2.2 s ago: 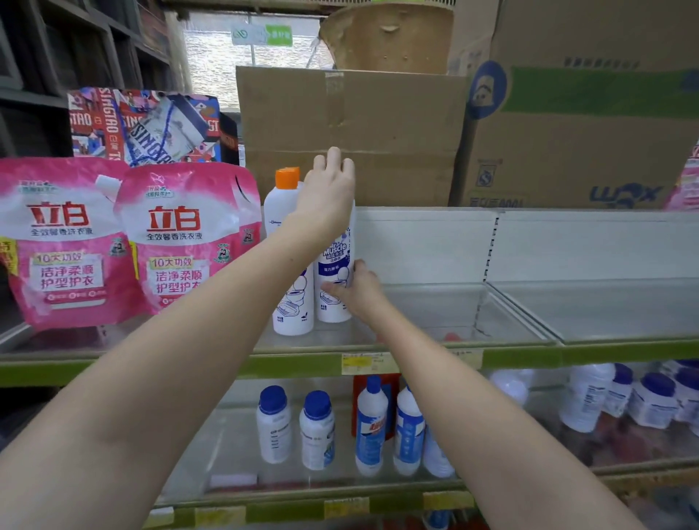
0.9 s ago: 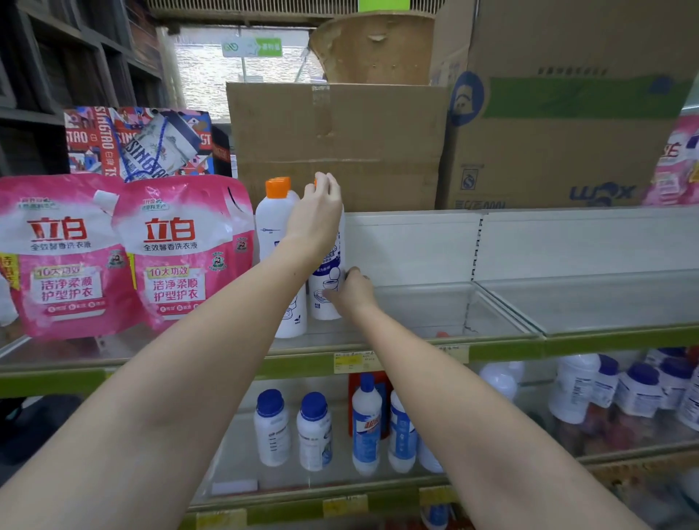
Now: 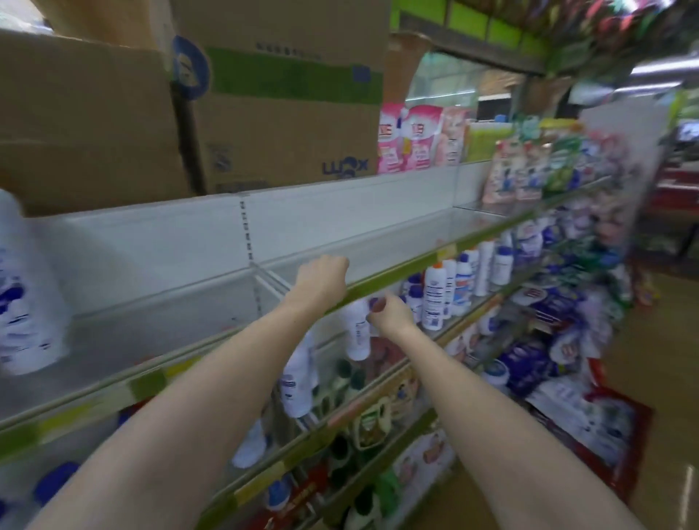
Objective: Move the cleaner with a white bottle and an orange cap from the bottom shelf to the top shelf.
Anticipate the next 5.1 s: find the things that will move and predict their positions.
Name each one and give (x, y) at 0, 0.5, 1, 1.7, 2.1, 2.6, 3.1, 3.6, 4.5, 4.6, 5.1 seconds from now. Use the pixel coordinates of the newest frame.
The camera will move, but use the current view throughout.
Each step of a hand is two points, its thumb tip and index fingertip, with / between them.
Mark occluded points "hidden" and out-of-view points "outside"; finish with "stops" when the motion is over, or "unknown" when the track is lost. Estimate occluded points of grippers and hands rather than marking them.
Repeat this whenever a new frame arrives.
white cleaner bottle with orange cap: (435, 296) (435, 296) (435, 296) (435, 295) (447, 296) (470, 297) (492, 293) (496, 294) (506, 283) (504, 286) (476, 276)
left hand: (333, 278)/(338, 276) (436, 301)/(437, 302) (446, 295)/(445, 295) (440, 290)/(430, 278) (459, 292)/(446, 278) (480, 278)/(464, 272) (502, 275)/(484, 268) (519, 265)/(485, 273) (515, 253)/(499, 254) (512, 256)/(494, 255) (493, 243)/(473, 238)
right hand: (372, 316)/(374, 315) (463, 305)/(465, 305) (472, 300)/(472, 297) (436, 298)/(437, 293) (455, 302)/(445, 295) (482, 315)/(466, 306) (502, 309)/(491, 298) (505, 310)/(503, 303) (521, 297)/(501, 290) (521, 299)/(499, 292) (496, 306)/(473, 287)

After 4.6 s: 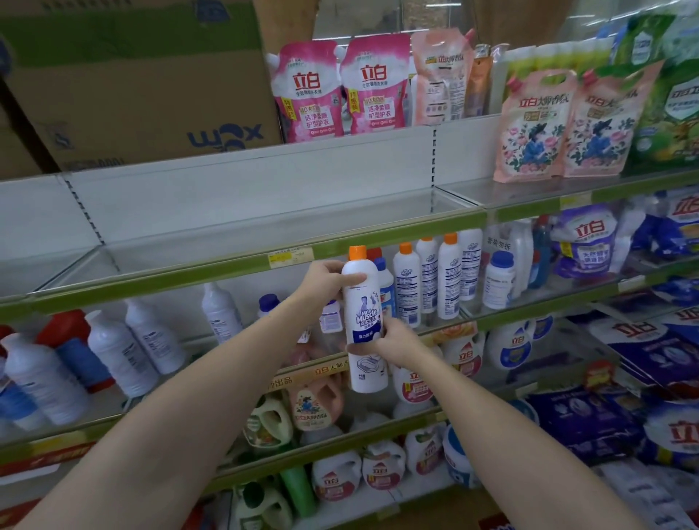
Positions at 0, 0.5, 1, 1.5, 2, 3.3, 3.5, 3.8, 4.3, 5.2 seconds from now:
white cleaner bottle with orange cap: (364, 320) (308, 297) (154, 253) outside outside outside outside outside outside outside
left hand: (366, 278)/(355, 271) (311, 256)/(299, 243) (127, 203)/(123, 181) outside outside outside outside outside outside (243, 322)/(247, 318)
right hand: (346, 348)/(360, 326) (299, 349)/(310, 312) (139, 311)/(162, 278) outside outside outside outside outside outside (258, 347)/(251, 347)

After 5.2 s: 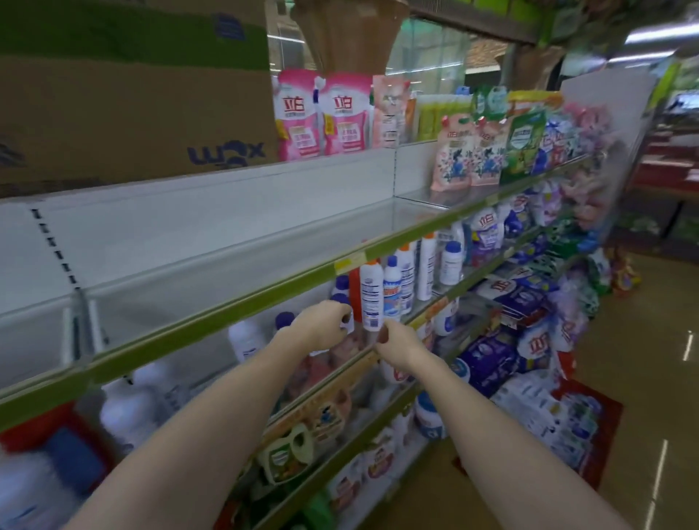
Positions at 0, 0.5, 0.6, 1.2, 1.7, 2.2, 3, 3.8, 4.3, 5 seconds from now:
white cleaner bottle with orange cap: (372, 295) (372, 295) (372, 295) (372, 297) (368, 303) (361, 317) (356, 423) (349, 434) (344, 444) (364, 437)
left hand: (343, 326)/(341, 323) (368, 308)/(369, 306) (366, 301)/(367, 298) (367, 296)/(365, 291) (380, 300)/(366, 285) (376, 308)/(352, 296) (357, 389)/(339, 392) (342, 396)/(324, 404) (340, 408)/(312, 427) (369, 375)/(337, 396)
right hand: (376, 341)/(376, 341) (392, 324)/(389, 318) (390, 317)/(390, 309) (379, 309)/(381, 296) (379, 314)/(377, 304) (373, 338)/(365, 327) (382, 469)/(359, 445) (372, 485)/(359, 453) (368, 488)/(371, 459) (383, 487)/(370, 461)

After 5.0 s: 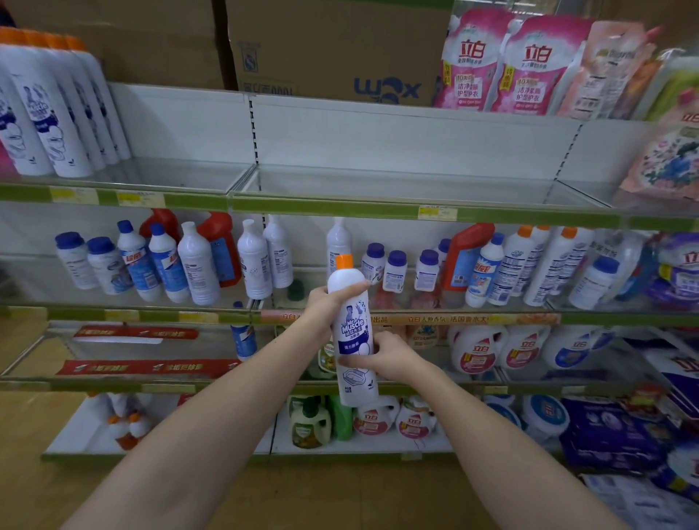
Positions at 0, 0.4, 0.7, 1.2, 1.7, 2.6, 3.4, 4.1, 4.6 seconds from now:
white cleaner bottle with orange cap: (353, 331) (348, 345) (320, 347) (233, 237) (152, 101) (120, 102) stops
left hand: (372, 285)/(352, 294) (366, 301)/(345, 299) (343, 302)/(321, 297) (254, 190)/(240, 187) (160, 53)/(146, 48) (126, 85)/(107, 47) (115, 75)/(111, 45) (179, 129)/(178, 126) (265, 159)/(261, 161)
right hand: (339, 362)/(350, 351) (332, 380)/(346, 360) (306, 386)/(324, 359) (227, 281)/(246, 255) (154, 143)/(176, 140) (127, 143)/(144, 137) (127, 137)/(138, 141) (202, 159)/(205, 162) (285, 180)/(287, 183)

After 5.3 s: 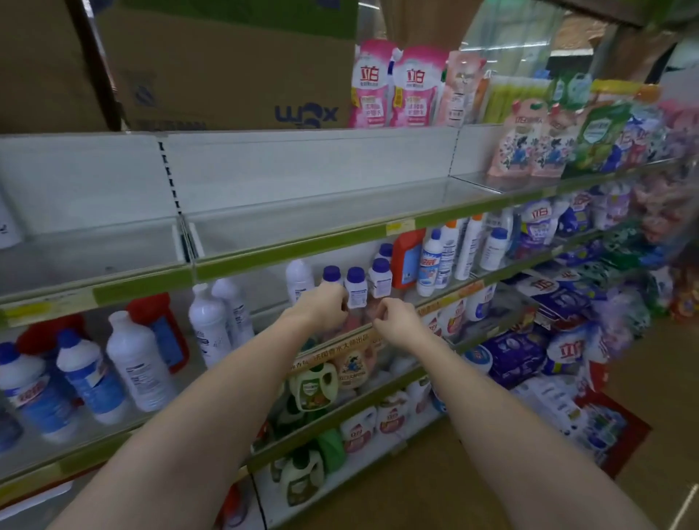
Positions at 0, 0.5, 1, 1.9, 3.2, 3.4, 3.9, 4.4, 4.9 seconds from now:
white cleaner bottle with orange cap: (470, 247) (470, 247) (470, 247) (473, 243) (485, 253) (499, 266) (534, 298) (531, 299) (524, 290)
left hand: (343, 308)/(341, 314) (435, 297)/(435, 303) (481, 281)/(478, 285) (469, 251)/(462, 252) (493, 262)/(480, 254) (505, 278)/(491, 266) (539, 299)/(520, 292) (531, 294)/(516, 294) (541, 280)/(516, 297)
right hand: (376, 320)/(376, 318) (458, 311)/(458, 311) (500, 300)/(500, 297) (489, 269)/(487, 264) (483, 277)/(481, 265) (502, 293)/(497, 286) (539, 324)/(527, 313) (536, 319)/(525, 311) (536, 316)/(528, 301)

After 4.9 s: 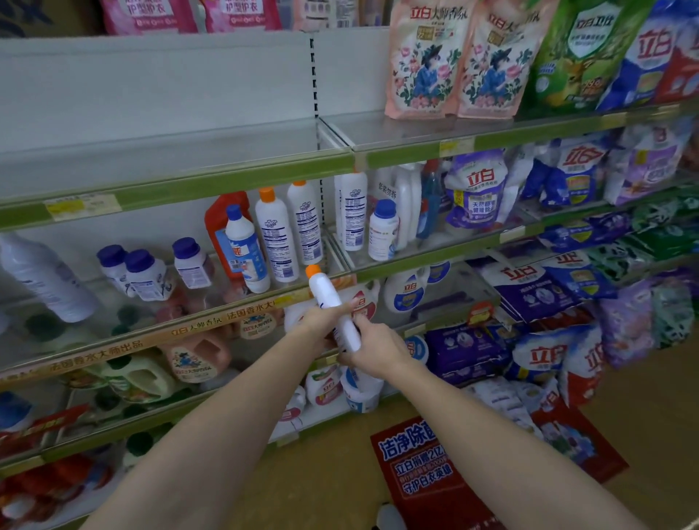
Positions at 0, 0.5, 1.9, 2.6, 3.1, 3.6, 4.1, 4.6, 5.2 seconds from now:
white cleaner bottle with orange cap: (335, 313) (350, 303) (131, 291) outside outside outside outside outside outside
left hand: (363, 299)/(342, 316) (357, 286)/(343, 287) (126, 273)/(91, 277) outside outside outside outside outside outside
right hand: (341, 355)/(352, 326) (341, 337)/(348, 318) (141, 348)/(131, 324) outside outside outside outside outside outside

